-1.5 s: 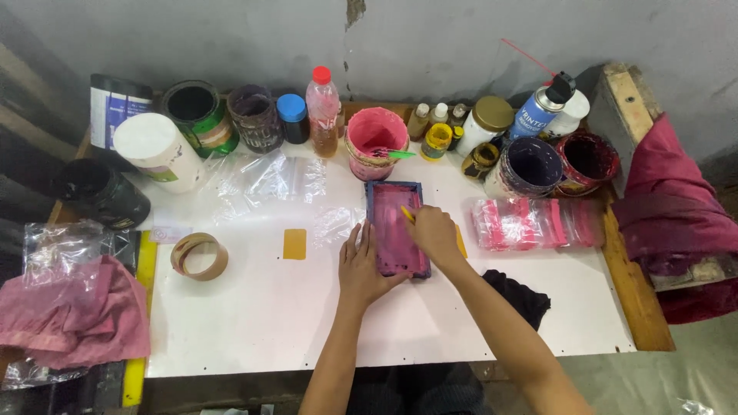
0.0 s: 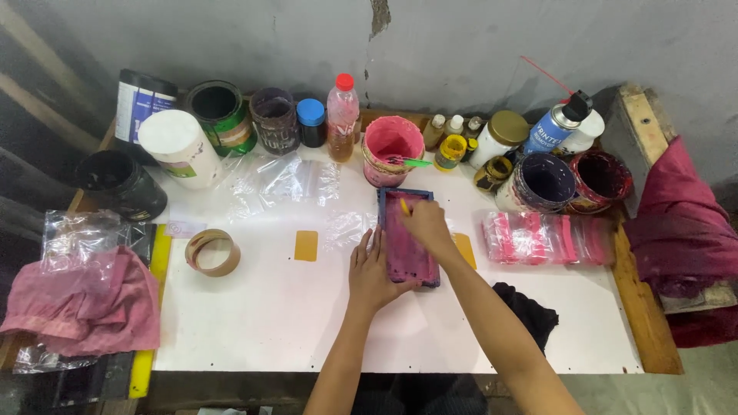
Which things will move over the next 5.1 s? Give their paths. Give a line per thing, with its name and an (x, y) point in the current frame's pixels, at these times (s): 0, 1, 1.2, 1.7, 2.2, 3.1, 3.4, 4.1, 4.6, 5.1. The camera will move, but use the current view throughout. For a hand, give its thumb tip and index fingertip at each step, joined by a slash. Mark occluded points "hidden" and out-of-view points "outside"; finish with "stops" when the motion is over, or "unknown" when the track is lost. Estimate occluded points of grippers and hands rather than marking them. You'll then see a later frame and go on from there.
small yellow squeegee: (406, 209) (398, 230) (399, 246) (411, 228) (411, 217) (421, 234) (397, 241) (398, 229) (405, 214) (402, 202)
right hand: (396, 212)/(406, 218) (406, 234)/(399, 229) (405, 251)/(400, 248) (418, 237)/(412, 235) (417, 217)/(410, 214) (417, 240)/(421, 244) (400, 250)/(402, 245) (394, 231)/(403, 237) (399, 216)/(405, 223) (407, 205)/(404, 205)

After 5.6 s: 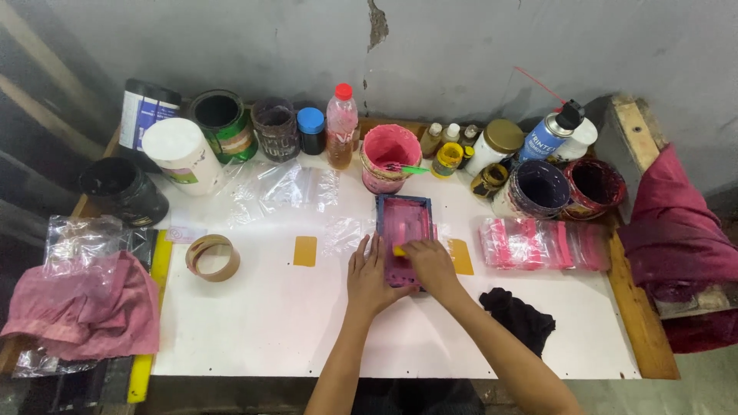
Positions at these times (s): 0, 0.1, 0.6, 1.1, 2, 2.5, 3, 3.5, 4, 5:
small yellow squeegee: (400, 250) (400, 261) (412, 213) (407, 233) (404, 232) (394, 221) (395, 273) (404, 216) (405, 264) (415, 280)
left hand: (417, 289)/(382, 238) (416, 288)/(382, 239) (418, 292)/(382, 239) (418, 292)/(381, 240) (419, 293)/(381, 240) (419, 291)/(381, 239) (413, 289)/(382, 239) (420, 293)/(382, 239) (418, 288)/(382, 239) (389, 255)/(377, 246)
right hand: (406, 255)/(401, 251) (406, 266)/(403, 262) (416, 216)/(410, 217) (414, 235)/(410, 234) (404, 233)/(408, 232) (394, 223)/(391, 221) (401, 283)/(397, 274) (406, 217)/(400, 215) (411, 267)/(407, 263) (448, 260)/(453, 243)

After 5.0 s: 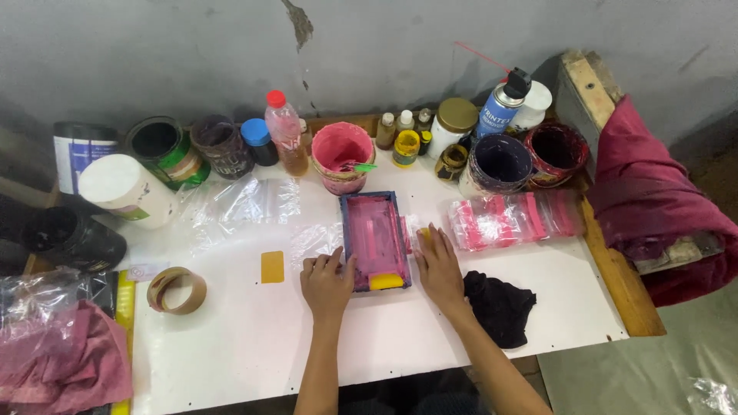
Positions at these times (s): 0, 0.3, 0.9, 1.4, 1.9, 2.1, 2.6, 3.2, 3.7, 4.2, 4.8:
small blue screen-printing frame with pink mesh: (375, 241) (376, 239) (375, 238) (375, 237) (375, 236) (376, 235) (375, 235) (373, 234) (330, 250) (339, 250) (340, 248)
left hand: (355, 257)/(341, 250) (360, 261)/(344, 249) (352, 257)/(346, 252) (350, 257)/(344, 252) (350, 256)/(343, 250) (349, 255)/(343, 250) (349, 255)/(343, 249) (347, 255)/(341, 250) (303, 273)/(296, 268) (313, 268)/(306, 262) (315, 266)/(308, 261)

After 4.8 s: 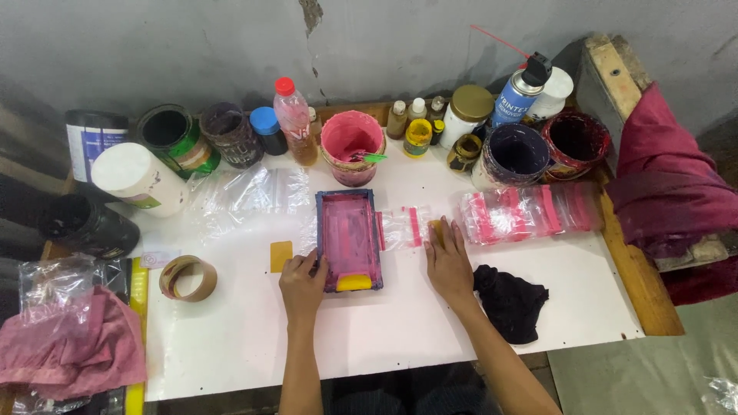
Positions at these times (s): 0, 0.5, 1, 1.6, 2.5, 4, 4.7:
small yellow squeegee: (354, 281) (354, 281) (354, 281) (354, 281) (344, 277) (346, 236) (346, 226)
left hand: (323, 257)/(316, 252) (328, 257)/(312, 251) (341, 291)/(299, 246) (362, 297)/(309, 251) (357, 289)/(317, 253) (364, 287)/(315, 252) (365, 289)/(315, 252)
right hand: (426, 245)/(431, 229) (428, 245)/(431, 228) (432, 242)/(432, 226) (359, 302)/(355, 272) (349, 281)/(346, 279) (354, 243)/(354, 239) (343, 228)/(351, 233)

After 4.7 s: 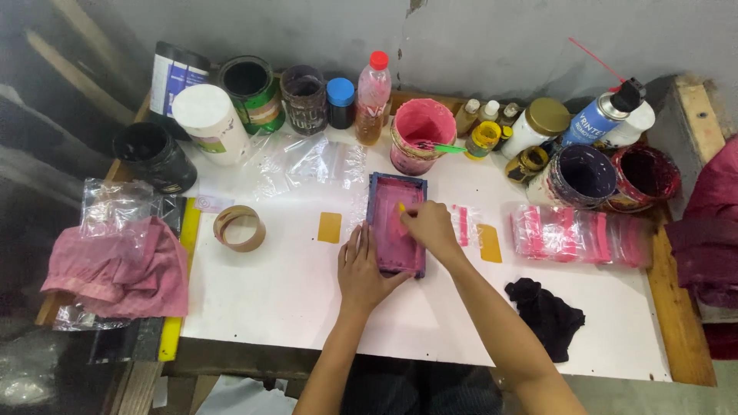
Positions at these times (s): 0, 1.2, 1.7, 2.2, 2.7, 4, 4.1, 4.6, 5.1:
small yellow squeegee: (401, 211) (394, 213) (389, 226) (396, 233) (394, 214) (397, 233) (395, 244) (394, 190) (391, 241)
right hand: (398, 211)/(403, 218) (388, 216)/(401, 225) (395, 233)/(391, 227) (407, 239)/(398, 236) (402, 217)/(392, 209) (405, 243)/(399, 233) (402, 255)/(397, 244) (396, 195)/(391, 192) (403, 246)/(389, 237)

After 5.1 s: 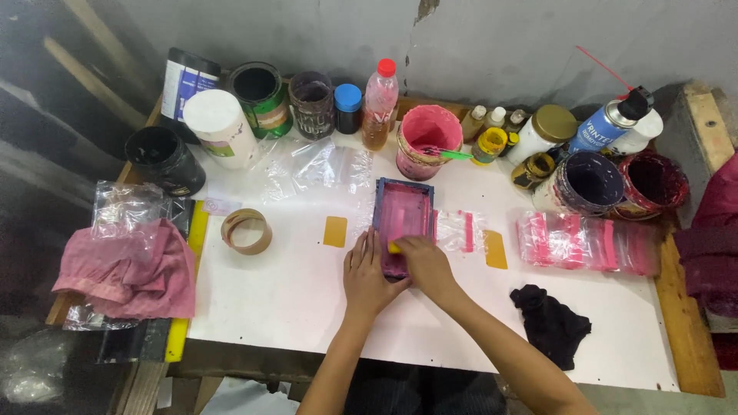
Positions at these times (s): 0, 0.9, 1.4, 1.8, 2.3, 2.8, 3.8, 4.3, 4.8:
small yellow squeegee: (395, 248) (404, 251) (405, 188) (394, 226) (403, 188) (401, 241) (393, 255) (390, 197) (390, 256)
right hand: (408, 252)/(394, 244) (413, 245)/(406, 250) (404, 192)/(407, 190) (400, 228)/(391, 224) (406, 190)/(402, 188) (409, 246)/(400, 239) (398, 258)/(389, 254) (395, 199)/(383, 192) (397, 257)/(380, 255)

